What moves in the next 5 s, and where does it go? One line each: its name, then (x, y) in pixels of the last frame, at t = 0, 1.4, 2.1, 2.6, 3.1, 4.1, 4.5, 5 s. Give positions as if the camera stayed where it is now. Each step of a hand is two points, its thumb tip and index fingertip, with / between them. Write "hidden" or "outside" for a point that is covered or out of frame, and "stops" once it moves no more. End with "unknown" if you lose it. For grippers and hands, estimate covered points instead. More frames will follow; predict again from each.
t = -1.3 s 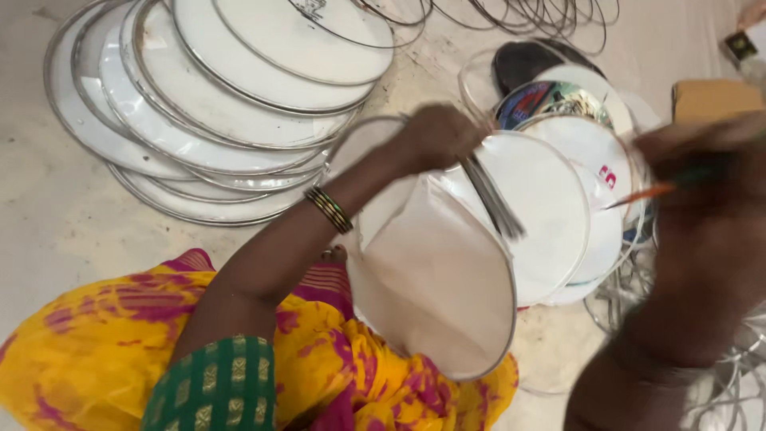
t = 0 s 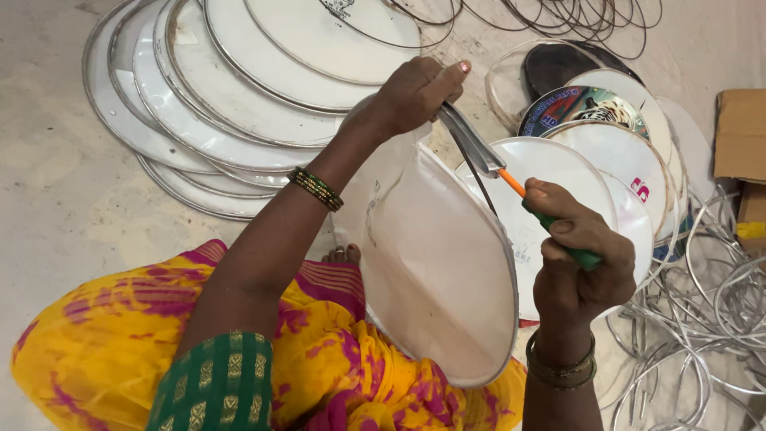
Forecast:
white drumhead with loose metal rim: (425, 251) (452, 269) (431, 224) (413, 127) (490, 142) (455, 176) (464, 164) (477, 165)
green-handled screwdriver with orange shaft: (541, 210) (498, 97) (671, 310) (557, 414) hidden hidden hidden hidden
left hand: (467, 63)/(431, 109) (504, 133)/(490, 152) (404, 28)/(392, 87) (332, 28)/(329, 48) (478, 190)/(473, 185) (479, 271)/(483, 240) (504, 174)/(483, 179) (471, 164)/(508, 148)
right hand: (557, 235)/(569, 227) (502, 93)/(488, 104) (694, 311)/(680, 297) (559, 397)/(567, 391) (542, 322)/(549, 308) (519, 253)/(528, 246) (498, 254)/(510, 247) (491, 255)/(511, 251)

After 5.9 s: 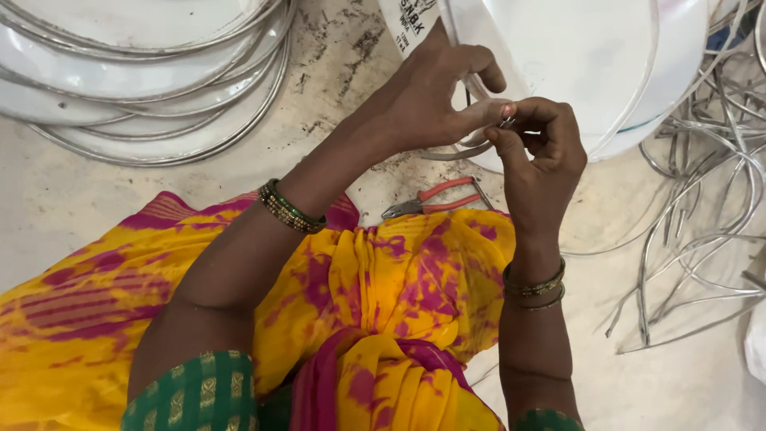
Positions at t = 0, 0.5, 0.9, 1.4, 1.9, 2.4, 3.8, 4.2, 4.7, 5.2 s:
white drumhead with loose metal rim: (449, 30) (482, 55) (463, 41) (459, 23) outside outside outside outside (402, 24) (390, 28)
red-handled pliers: (424, 201) (424, 201) (424, 201) (422, 205) (428, 198) (555, 163) (444, 208) (446, 211) (443, 209) (439, 214)
left hand: (505, 114)/(489, 85) (476, 74)/(467, 51) (436, 28)/(423, 9) (432, 6)/outside unknown
right hand: (495, 126)/(514, 113) (500, 149)/(510, 126) (430, 213)/(433, 199) (430, 209)/(434, 192) (437, 206)/(444, 201) (543, 186)/(532, 192) (473, 214)/(465, 248) (470, 219)/(439, 236) (462, 221)/(450, 245) (456, 224)/(442, 243)

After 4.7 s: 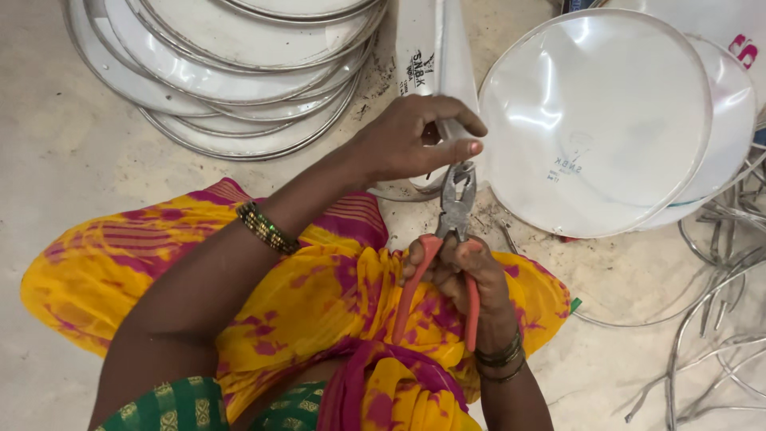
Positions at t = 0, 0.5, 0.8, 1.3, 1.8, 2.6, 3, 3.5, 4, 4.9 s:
white drumhead with loose metal rim: (436, 72) (426, 74) (420, 72) (411, 36) (402, 11) (406, 18) (420, 41) (426, 36) (419, 64) (430, 83)
red-handled pliers: (450, 235) (445, 238) (439, 238) (434, 243) (427, 239) (427, 239) (422, 239) (421, 222) (402, 225) (424, 232)
left hand: (478, 151)/(477, 136) (457, 167)/(459, 163) (458, 155)/(459, 150) (458, 51)/(463, 9) (452, 39)/outside (455, 57)/(444, 12) (440, 111)/(448, 29) (459, 82)/(445, 4) outside (479, 33)/(475, 33)
right hand: (466, 247)/(452, 269) (459, 249)/(445, 266) (451, 255)/(427, 262) (446, 258)/(434, 267) (433, 258)/(416, 258) (428, 254)/(409, 248) (428, 248)/(420, 266) (428, 227)/(400, 232) (408, 230)/(380, 238) (441, 241)/(426, 258)

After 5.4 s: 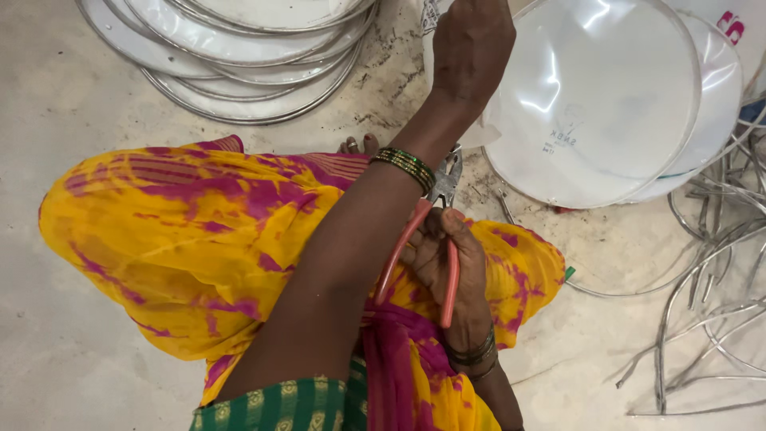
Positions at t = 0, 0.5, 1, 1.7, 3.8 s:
white drumhead with loose metal rim: (449, 54) (462, 54) (476, 60) (466, 66) (448, 72)
red-handled pliers: (439, 206) (449, 213) (443, 216) (445, 211) (424, 205)
left hand: (490, 7)/(489, 24) (496, 6)/(499, 13) outside outside/(482, 6) outside/(450, 3)
right hand: (449, 214)/(432, 223) (454, 219)/(449, 232) (454, 224)/(422, 217) (467, 212)/(451, 242) (441, 236)/(435, 240)

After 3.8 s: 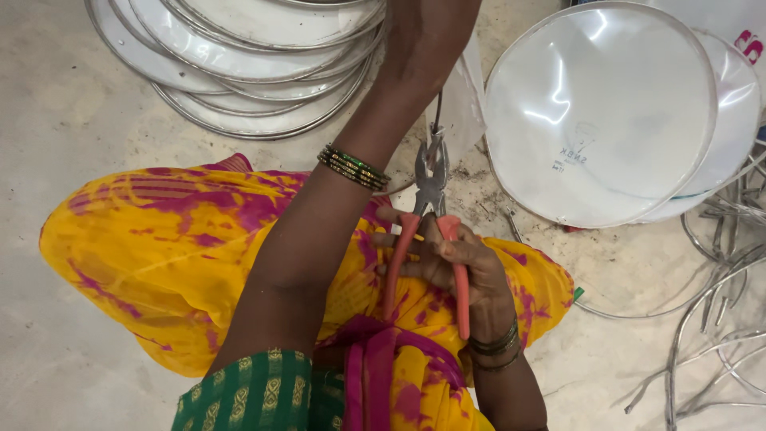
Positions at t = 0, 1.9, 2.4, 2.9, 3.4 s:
white drumhead with loose metal rim: (452, 78) (474, 65) (449, 73) (434, 86) (439, 92)
red-handled pliers: (427, 213) (445, 259) (454, 238) (432, 242) (425, 241)
right hand: (444, 245)/(439, 249) (469, 255)/(443, 224) (449, 270)/(427, 234) (434, 272)/(401, 227) (424, 274)/(395, 227)

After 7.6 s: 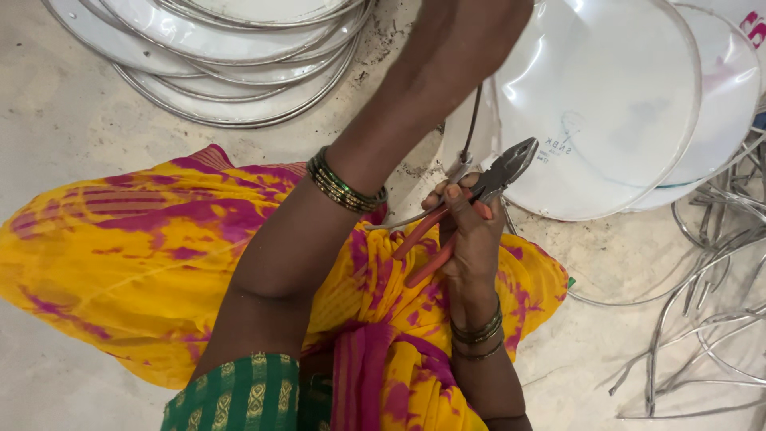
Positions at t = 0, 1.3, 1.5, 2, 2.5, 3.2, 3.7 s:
white drumhead with loose metal rim: (476, 96) (495, 87) (495, 84) (498, 87) (497, 90) stops
red-handled pliers: (476, 198) (514, 212) (507, 236) (469, 236) (439, 288) (450, 265) (456, 219)
left hand: (514, 0)/(506, 11) (533, 7)/(534, 18) (523, 2)/(525, 16) (533, 25)/(536, 34) (530, 16)/(529, 39) (533, 16)/(534, 32) (539, 17)/(538, 35)
right hand: (453, 186)/(465, 183) (505, 206)/(497, 204) (507, 235)/(491, 231) (503, 231)/(442, 221) (430, 296)/(433, 275) (473, 289)/(459, 301) (477, 237)/(464, 256)

